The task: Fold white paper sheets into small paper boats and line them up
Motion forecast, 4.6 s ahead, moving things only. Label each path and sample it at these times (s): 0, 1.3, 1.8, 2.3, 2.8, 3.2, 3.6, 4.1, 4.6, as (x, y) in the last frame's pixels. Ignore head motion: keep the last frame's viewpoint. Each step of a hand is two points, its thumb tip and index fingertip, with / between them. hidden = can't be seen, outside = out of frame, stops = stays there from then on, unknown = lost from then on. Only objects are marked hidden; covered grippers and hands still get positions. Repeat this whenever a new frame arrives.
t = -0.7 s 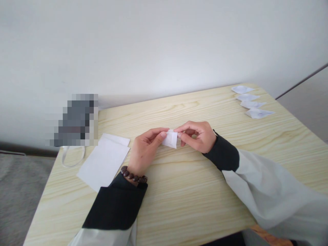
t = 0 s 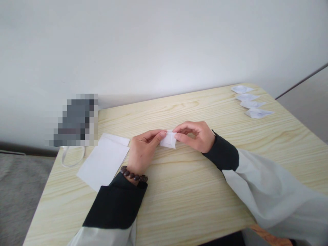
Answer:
left hand: (167, 133)/(167, 132) (171, 136)/(165, 131) (167, 134)/(164, 134) (168, 134)/(164, 135) (169, 134)/(167, 132) (169, 135)/(166, 133) (171, 138)/(166, 133) (168, 134)/(167, 135) (169, 136)/(169, 136)
right hand: (176, 137)/(174, 135) (176, 133)/(178, 134) (176, 132)/(178, 133) (177, 133)/(179, 133) (177, 130)/(181, 129) (177, 130)/(182, 126) (177, 129)/(181, 127) (173, 136)/(173, 133) (174, 131)/(174, 134)

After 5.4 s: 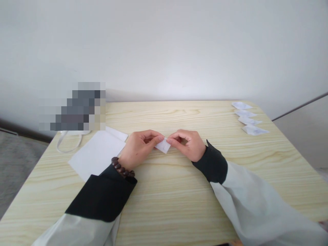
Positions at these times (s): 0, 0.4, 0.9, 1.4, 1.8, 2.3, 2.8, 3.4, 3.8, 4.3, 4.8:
left hand: (166, 137)/(166, 141) (169, 143)/(164, 132) (168, 144)/(164, 135) (164, 145)/(165, 143) (165, 147)/(165, 142) (166, 148)/(165, 146) (166, 147)/(167, 146) (166, 147)/(168, 145) (166, 147)/(168, 146) (167, 149)/(168, 145) (162, 142)/(166, 143)
right hand: (167, 140)/(168, 144) (170, 137)/(169, 138) (170, 137)/(170, 137) (173, 142)/(169, 141) (171, 146)/(170, 143) (172, 149)/(170, 143) (171, 147)/(170, 143) (172, 148)/(170, 145) (172, 147)/(171, 145) stops

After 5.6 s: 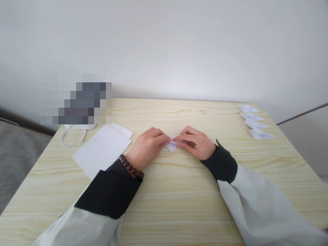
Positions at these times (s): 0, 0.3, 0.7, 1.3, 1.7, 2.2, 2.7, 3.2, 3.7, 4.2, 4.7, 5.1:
small folded white paper boat: (172, 144) (172, 144) (172, 143) (173, 142) (171, 143) (170, 143) (171, 142) (174, 144) (174, 141) (174, 144) (175, 140) (174, 135)
left hand: (168, 140)/(170, 142) (167, 141)/(171, 142) (168, 139)/(170, 138) (169, 139)/(167, 140) (168, 139)/(164, 142) (166, 139)/(163, 137) (167, 138)/(167, 137) (172, 138)/(172, 139) (177, 140)/(177, 139) (176, 141)/(175, 143) (173, 138)/(174, 138) (172, 136)/(173, 132)
right hand: (178, 145)/(173, 143) (178, 143)/(172, 143) (178, 139)/(178, 142) (175, 137)/(178, 142) (174, 136)/(178, 142) (173, 137)/(179, 141) (176, 140)/(176, 138) (176, 140)/(178, 145) (179, 138)/(179, 144) (177, 140)/(178, 145) (179, 137)/(180, 142) (181, 136)/(177, 134)

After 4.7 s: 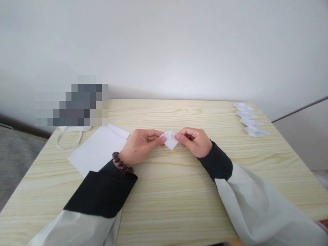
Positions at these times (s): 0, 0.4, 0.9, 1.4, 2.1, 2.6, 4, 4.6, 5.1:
left hand: (168, 138)/(170, 137) (167, 136)/(169, 132) (167, 138)/(165, 129) (166, 141)/(166, 140) (163, 145)/(168, 144) (168, 146)/(166, 146) (167, 135)/(166, 138) (170, 140)/(171, 143) (171, 143)/(171, 141)
right hand: (175, 136)/(176, 142) (177, 136)/(173, 134) (175, 139)/(172, 131) (172, 141)/(173, 141) (177, 142)/(170, 145) (184, 143)/(173, 146) (173, 137)/(171, 138) (173, 141)/(172, 143) (173, 141)/(171, 142)

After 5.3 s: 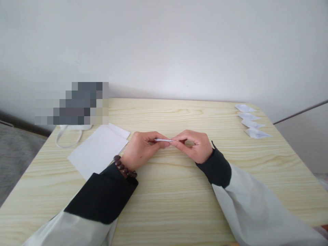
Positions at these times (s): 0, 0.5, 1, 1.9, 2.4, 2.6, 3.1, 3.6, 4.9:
left hand: (170, 143)/(170, 144) (168, 134)/(173, 142) (169, 132)/(170, 136) (172, 139)/(171, 137) (171, 140)/(171, 139) (169, 142)/(165, 134) (160, 140)/(163, 137) (168, 139)/(167, 137) (168, 137)/(168, 136)
right hand: (173, 143)/(172, 143) (175, 141)/(173, 142) (171, 147)/(170, 144) (171, 146)/(173, 143) (175, 142)/(174, 141) (175, 142)/(175, 144) (173, 142)/(173, 140) (174, 140)/(174, 138) (176, 140)/(175, 134)

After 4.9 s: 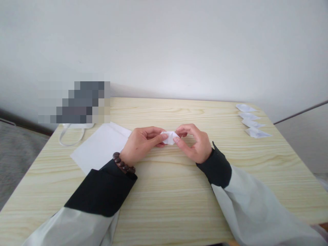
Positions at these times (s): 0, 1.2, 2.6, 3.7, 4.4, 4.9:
small folded white paper boat: (170, 137) (170, 140) (172, 140) (169, 129) (169, 132) (169, 138)
left hand: (169, 136)/(169, 135) (169, 135)/(169, 142) (171, 139)/(173, 142) (159, 124)/(160, 126) (164, 128)/(163, 130) (171, 138)/(164, 137)
right hand: (177, 139)/(176, 133) (174, 139)/(175, 140) (175, 139)/(173, 138) (185, 128)/(183, 128) (177, 135)/(178, 135) (173, 138)/(175, 139)

